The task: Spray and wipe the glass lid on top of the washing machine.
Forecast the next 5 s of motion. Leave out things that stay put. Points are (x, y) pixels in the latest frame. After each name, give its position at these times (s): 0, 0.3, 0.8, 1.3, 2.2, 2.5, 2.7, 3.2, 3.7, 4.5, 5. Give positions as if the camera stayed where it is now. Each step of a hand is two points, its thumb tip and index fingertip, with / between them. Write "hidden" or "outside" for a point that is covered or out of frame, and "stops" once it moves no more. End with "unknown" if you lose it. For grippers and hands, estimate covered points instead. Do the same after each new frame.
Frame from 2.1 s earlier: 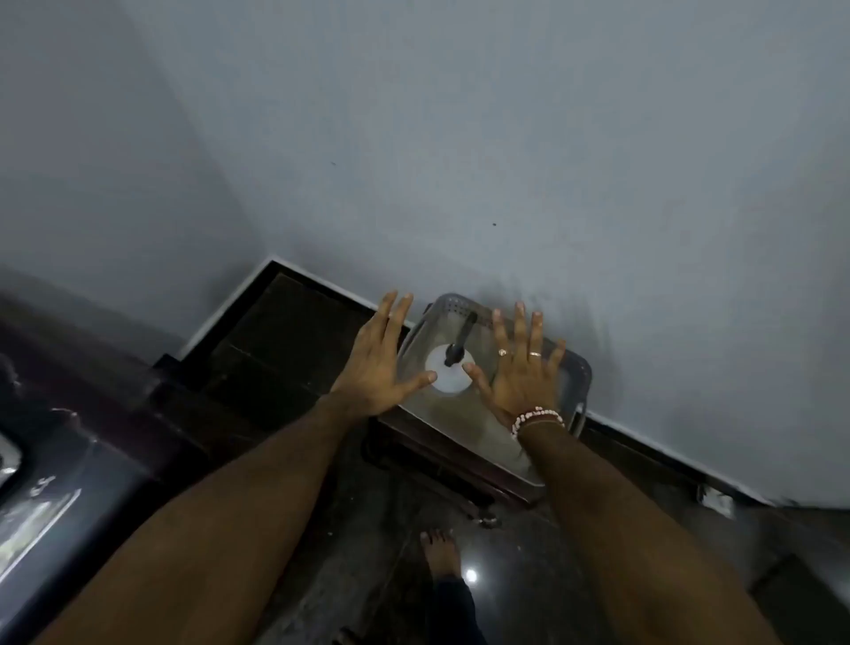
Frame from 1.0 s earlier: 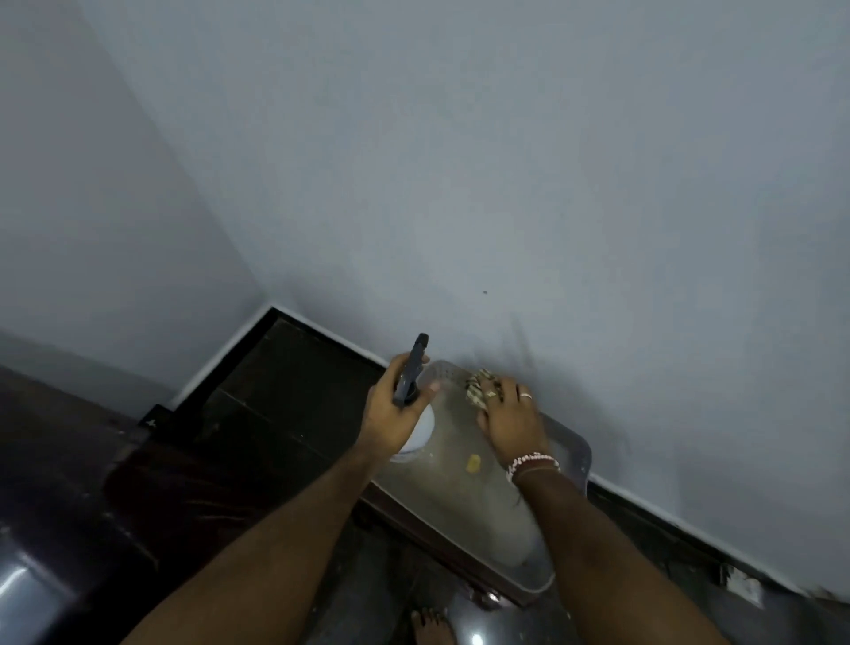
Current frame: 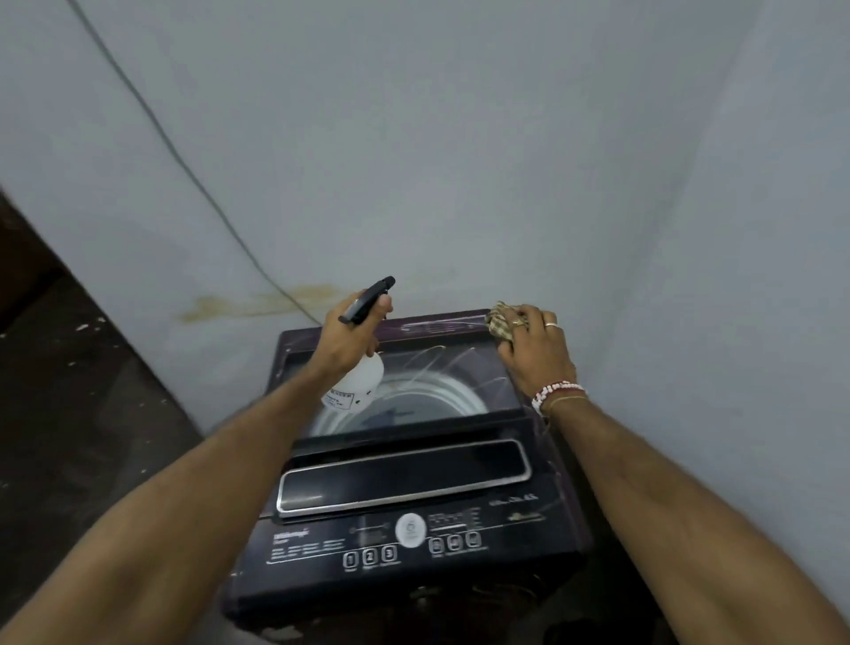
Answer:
white spray bottle with black trigger: (357, 376) (232, 419) (204, 448) (190, 444) (175, 418) (178, 403) (192, 386) (226, 368) (277, 348) (198, 402) (207, 410)
beige checked cloth: (502, 322) (419, 332) (386, 336) (372, 345) (311, 349) (286, 342) (290, 336) (412, 317) (447, 315) (332, 349) (312, 374)
left hand: (376, 298)/(380, 310) (258, 337)/(272, 355) (224, 367)/(245, 396) (220, 363)/(234, 402) (198, 342)/(216, 377) (200, 333)/(220, 366) (214, 317)/(233, 352) (257, 304)/(266, 339) (308, 287)/(314, 321) (228, 330)/(239, 364) (236, 338)/(249, 368)
right hand: (503, 342)/(505, 314) (421, 351)/(423, 324) (391, 352)/(393, 332) (375, 357)/(377, 337) (307, 364)/(312, 346) (268, 358)/(280, 339) (277, 346)/(284, 329) (392, 322)/(400, 313) (436, 318)/(440, 308) (312, 357)/(320, 337) (297, 381)/(304, 359)

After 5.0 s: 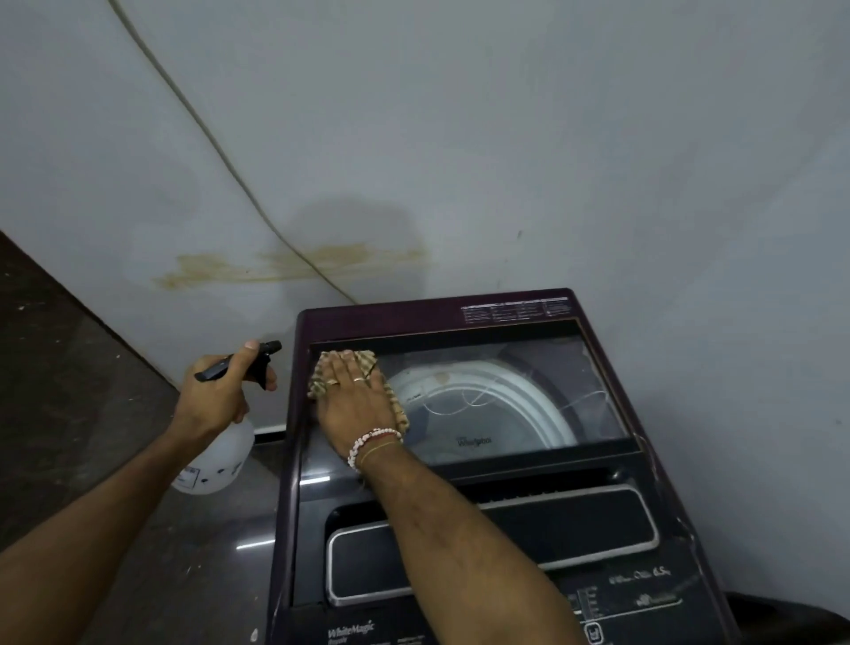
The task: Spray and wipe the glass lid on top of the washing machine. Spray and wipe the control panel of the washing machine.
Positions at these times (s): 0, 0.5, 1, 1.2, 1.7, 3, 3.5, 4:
white spray bottle with black trigger: (220, 452) (247, 476) (218, 495) (203, 509) (224, 521) outside outside outside
beige checked cloth: (353, 378) (585, 341) (411, 378) (338, 407) (410, 414) (586, 396) (573, 457) (602, 509)
left hand: (252, 339)/(271, 378) (271, 361)/(289, 395) (244, 376)/(267, 412) (230, 390)/(254, 422) (252, 402)/(270, 437) (208, 581)/(218, 624) outside outside
right hand: (335, 389)/(340, 356) (572, 348)/(580, 325) (372, 394)/(383, 358) (301, 429)/(309, 387) (385, 430)/(387, 391) (566, 404)/(568, 377) (542, 464)/(540, 441) (580, 526)/(573, 487)

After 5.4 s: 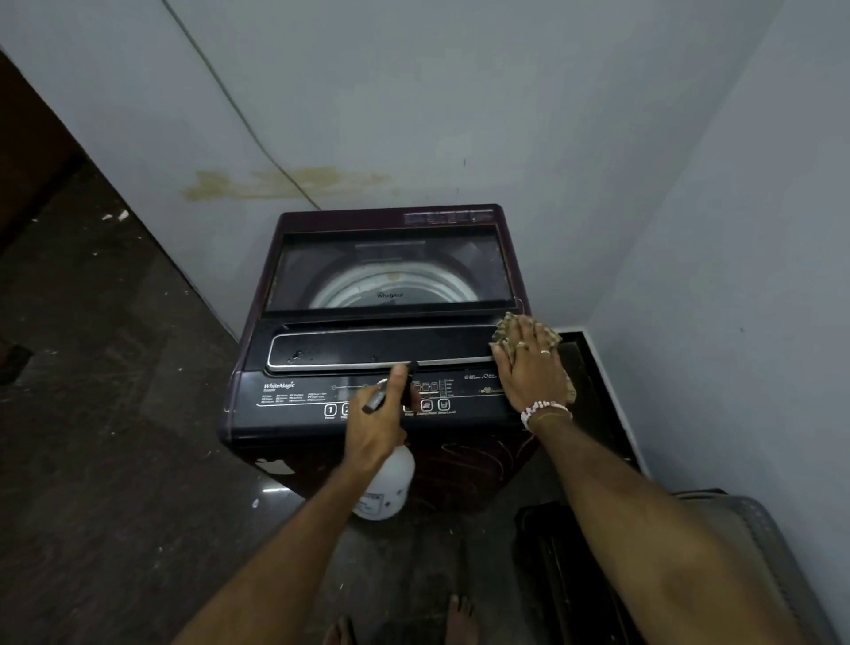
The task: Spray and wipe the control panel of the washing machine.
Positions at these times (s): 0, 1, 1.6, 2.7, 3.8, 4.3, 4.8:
white spray bottle with black trigger: (388, 473) (133, 472) (187, 414) (378, 310) (356, 279) (284, 289) (325, 248)
beige checked cloth: (529, 343) (264, 357) (467, 325) (526, 308) (495, 266) (416, 289) (463, 212)
left hand: (393, 363)/(410, 403) (132, 359)/(174, 394) (198, 301)/(236, 340) (405, 215)/(416, 259) (370, 186)/(384, 228) (300, 191)/(323, 237) (333, 163)/(350, 200)
right hand: (501, 344)/(516, 320) (238, 379)/(244, 346) (439, 336)/(453, 316) (501, 298)/(519, 280) (465, 271)/(473, 253) (389, 303)/(392, 277) (438, 216)/(442, 200)

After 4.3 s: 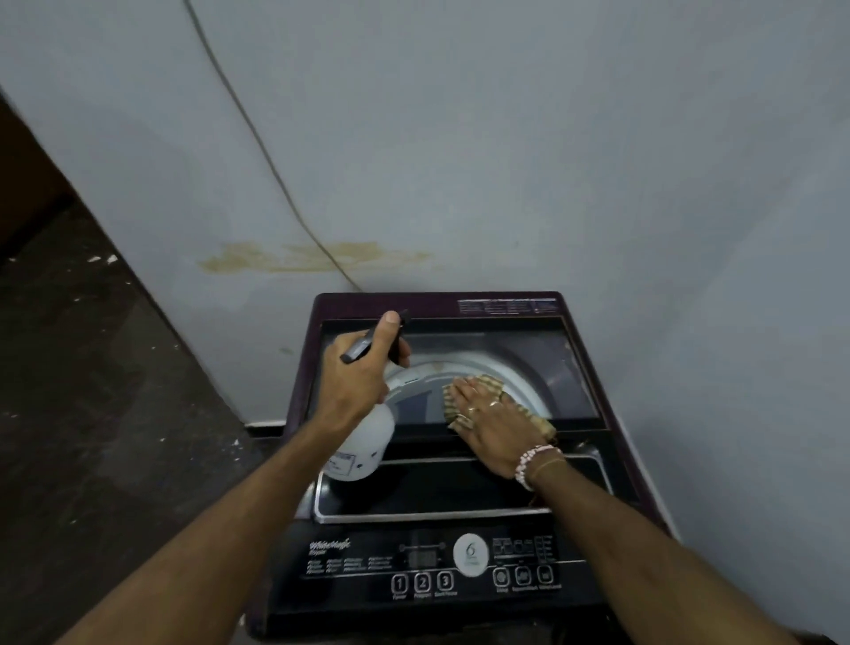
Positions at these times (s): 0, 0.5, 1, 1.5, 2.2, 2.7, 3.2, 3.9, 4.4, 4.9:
white spray bottle with black trigger: (363, 436) (397, 363) (302, 399) (264, 378) (188, 559) outside outside outside outside outside
beige checked cloth: (489, 402) (525, 301) (367, 419) (329, 322) (298, 440) (298, 558) (625, 553) (675, 558) (530, 467) (359, 516)
left hand: (392, 313)/(407, 360) (411, 263)/(421, 300) (309, 283)/(331, 328) (255, 271)/(285, 309) (187, 417)/(229, 453) (183, 567)/(210, 601) (389, 588)/(414, 610) (504, 567)/(520, 597) (470, 560)/(493, 585) (283, 629)/outside
right hand: (458, 420)/(457, 384) (498, 306)/(499, 286) (345, 454)/(322, 433) (313, 340)/(298, 323) (249, 478)/(274, 469) (244, 611)/(248, 546) (586, 565)/(593, 515) (641, 555)/(656, 512) (485, 490)/(488, 464) (292, 584)/(293, 534)

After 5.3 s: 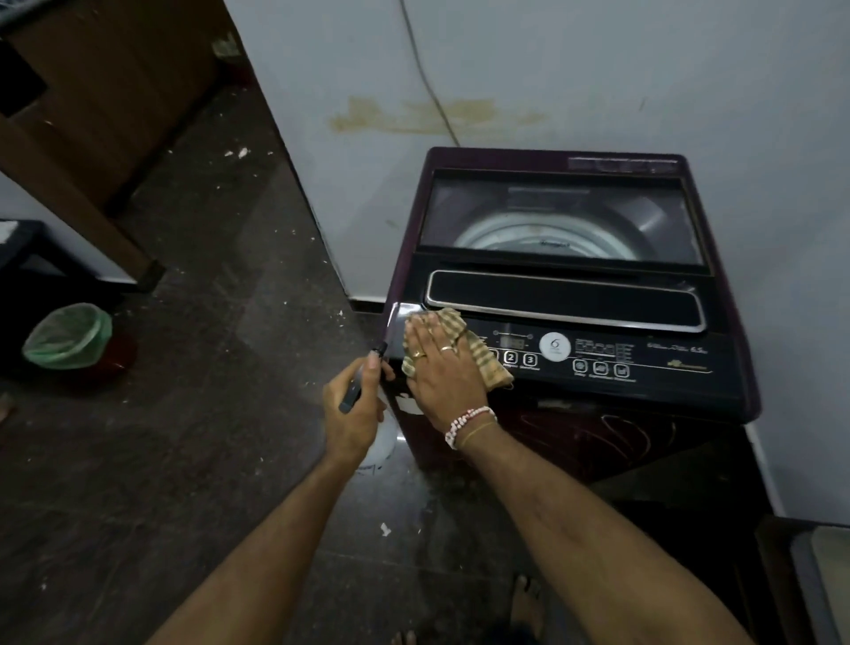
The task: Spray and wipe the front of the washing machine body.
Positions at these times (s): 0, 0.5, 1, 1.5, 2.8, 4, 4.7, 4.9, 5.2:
white spray bottle with black trigger: (379, 439) (385, 471) (401, 526) (416, 520) (485, 537) (415, 557) (387, 557) (391, 545) (379, 543)
beige checked cloth: (454, 346) (430, 377) (458, 408) (492, 433) (685, 552) (597, 540) (530, 507) (533, 499) (523, 489)
left hand: (373, 354)/(389, 375) (367, 413)/(388, 416) (389, 475)/(405, 473) (412, 471)/(425, 473) (505, 493)/(522, 495) (428, 501)/(437, 521) (377, 512)/(398, 512) (374, 502)/(400, 504) (358, 496)/(390, 493)
right hand: (412, 365)/(416, 323) (392, 398)/(395, 361) (434, 419)/(427, 398) (482, 441)/(470, 419) (654, 542)/(688, 534) (573, 536)/(592, 515) (514, 513)/(520, 483) (517, 503)/(525, 479) (506, 488)/(511, 469)

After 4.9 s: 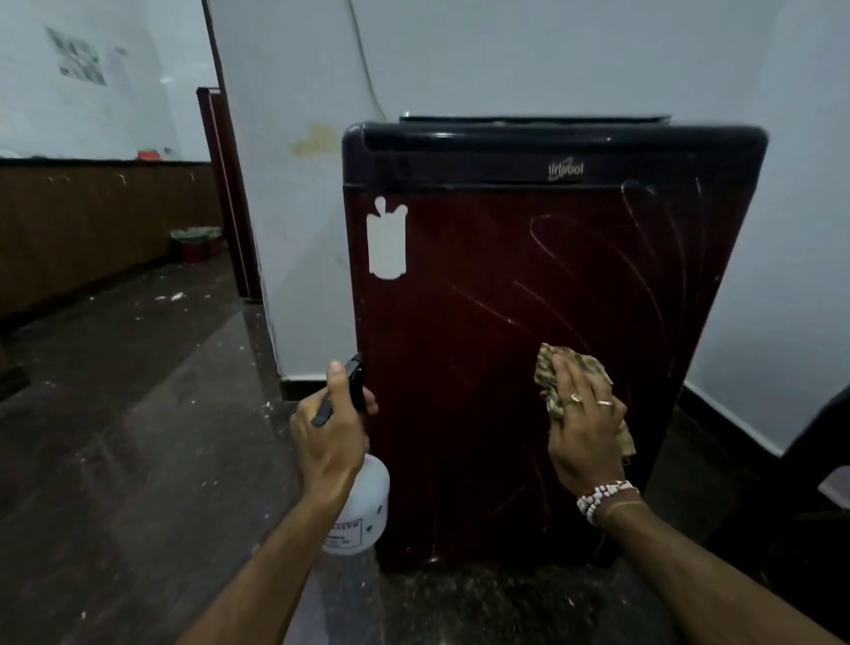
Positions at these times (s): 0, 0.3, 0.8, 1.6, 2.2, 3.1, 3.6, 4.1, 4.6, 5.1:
white spray bottle with black trigger: (359, 495) (340, 447) (334, 364) (474, 330) (377, 296) (537, 332) (378, 387) (406, 409) (456, 420) (354, 437)
beige checked cloth: (578, 388) (563, 313) (397, 225) (742, 192) (417, 177) (724, 234) (416, 308) (519, 322) (645, 334) (415, 317)
left hand: (332, 366)/(374, 412) (312, 291)/(361, 354) (314, 206)/(349, 267) (469, 198)/(480, 253) (359, 125)/(386, 210) (534, 209)/(546, 265) (358, 252)/(385, 306) (391, 294)/(413, 334) (434, 321)/(463, 352) (333, 336)/(365, 368)
right hand: (556, 412)/(556, 359) (537, 338)/(539, 276) (372, 253)/(359, 191) (709, 197)/(753, 158) (364, 205)/(377, 130) (681, 243)/(729, 208) (362, 317)/(384, 273) (499, 340)/(520, 290) (605, 334)/(654, 302) (389, 347)/(377, 305)

